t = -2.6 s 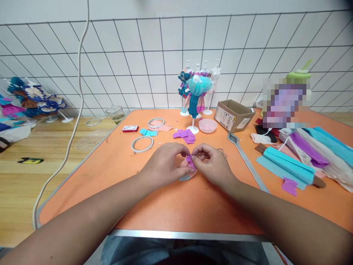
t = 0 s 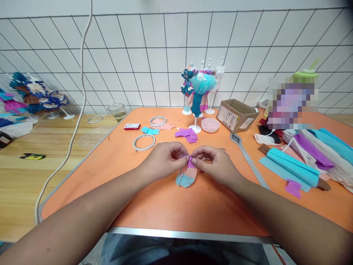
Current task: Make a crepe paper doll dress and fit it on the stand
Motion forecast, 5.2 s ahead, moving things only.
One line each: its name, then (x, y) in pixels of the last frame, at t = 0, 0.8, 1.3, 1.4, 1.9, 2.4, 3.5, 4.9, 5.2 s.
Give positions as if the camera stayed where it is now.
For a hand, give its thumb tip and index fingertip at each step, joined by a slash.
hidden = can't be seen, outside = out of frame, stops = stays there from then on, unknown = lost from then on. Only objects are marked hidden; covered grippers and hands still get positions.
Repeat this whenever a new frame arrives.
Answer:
purple, pink and blue striped crepe paper piece: (188, 173) (192, 175) (189, 174) (189, 175) (190, 174) (188, 171) (196, 176) (197, 182) (194, 184)
left hand: (187, 159)/(187, 161) (188, 157)/(187, 160) (186, 159)/(187, 162) (186, 161)/(186, 163) (187, 161)/(187, 163) (185, 159)/(184, 160) (190, 161)/(191, 164) (193, 167)/(190, 167) (190, 167)/(190, 158)
right hand: (192, 161)/(191, 159) (198, 160)/(192, 160) (191, 162)/(193, 162) (190, 163)/(192, 162) (192, 163)/(193, 162) (192, 161)/(189, 160) (194, 163)/(195, 162) (192, 165)/(189, 164) (191, 167)/(188, 168)

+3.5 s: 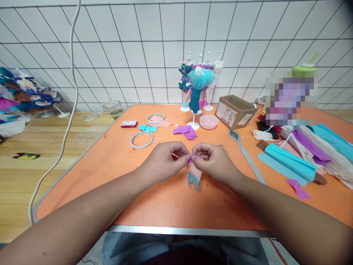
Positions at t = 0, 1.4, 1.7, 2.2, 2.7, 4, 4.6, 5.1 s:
purple, pink and blue striped crepe paper piece: (194, 173) (195, 179) (192, 181) (191, 183) (191, 163) (176, 161) (180, 166) (182, 167)
left hand: (188, 158)/(189, 161) (191, 163)/(188, 164) (188, 164)/(188, 155) (188, 166)/(189, 155) (185, 161)/(190, 145) (176, 161)/(174, 147) (177, 151)/(175, 151) (180, 163)/(183, 165)
right hand: (192, 160)/(193, 159) (190, 162)/(187, 161) (189, 164)/(186, 165) (189, 165)/(188, 168) (194, 150)/(194, 151) (196, 162)/(194, 165) (195, 168)/(192, 171) (196, 161)/(189, 162)

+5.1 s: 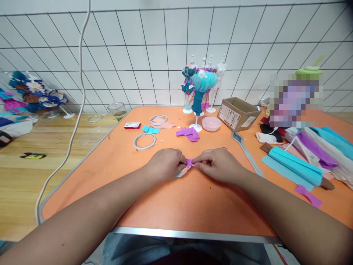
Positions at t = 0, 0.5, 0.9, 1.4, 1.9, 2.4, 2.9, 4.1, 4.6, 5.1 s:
purple, pink and blue striped crepe paper piece: (185, 169) (187, 175) (187, 176) (187, 175) (189, 173) (189, 173) (191, 170) (190, 168) stops
right hand: (199, 163)/(192, 164) (198, 169)/(195, 171) (197, 167)/(193, 169) (199, 168)/(195, 170) (198, 166)/(196, 170) (198, 166)/(194, 169) (197, 165)/(195, 169) (198, 165)/(193, 168) (199, 166)/(195, 170) (198, 165)/(194, 166)

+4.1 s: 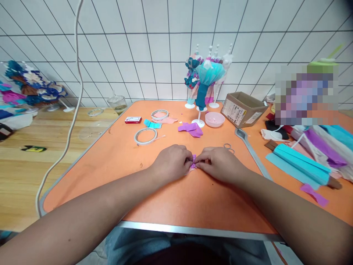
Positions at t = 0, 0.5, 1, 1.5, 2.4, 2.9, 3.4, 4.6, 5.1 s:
purple, pink and blue striped crepe paper piece: (192, 164) (191, 164) (191, 163) (190, 162) (191, 160) (193, 164) (195, 162) (193, 156) (186, 166)
left hand: (190, 161)/(191, 164) (188, 165)/(190, 165) (186, 165)/(188, 168) (186, 162)/(188, 165) (185, 161)/(189, 162) (195, 161)/(193, 161) (191, 161)/(192, 164) (195, 154)/(195, 152) (193, 150)/(189, 156)
right hand: (200, 161)/(195, 164) (201, 162)/(197, 166) (200, 161)/(196, 162) (199, 161)/(197, 166) (200, 160)/(196, 164) (199, 160)/(197, 164) (200, 161)/(197, 162) (200, 151)/(199, 154) (201, 148)/(195, 151)

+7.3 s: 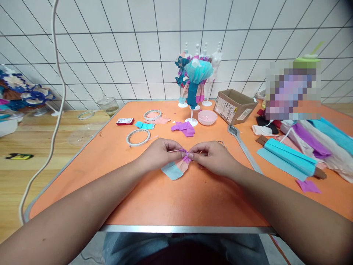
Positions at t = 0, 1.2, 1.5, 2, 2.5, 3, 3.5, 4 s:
left hand: (187, 155)/(186, 156) (186, 153)/(184, 155) (185, 154)/(184, 155) (185, 153)/(184, 155) (187, 156)/(186, 157) (188, 160)/(186, 160) (187, 162)/(187, 151) (189, 157)/(187, 157)
right hand: (189, 156)/(188, 160) (189, 157)/(188, 155) (190, 155)/(188, 153) (189, 156)/(186, 150) (192, 156)/(189, 157) (190, 160)/(190, 160) (193, 161)/(191, 162) (191, 154)/(190, 151)

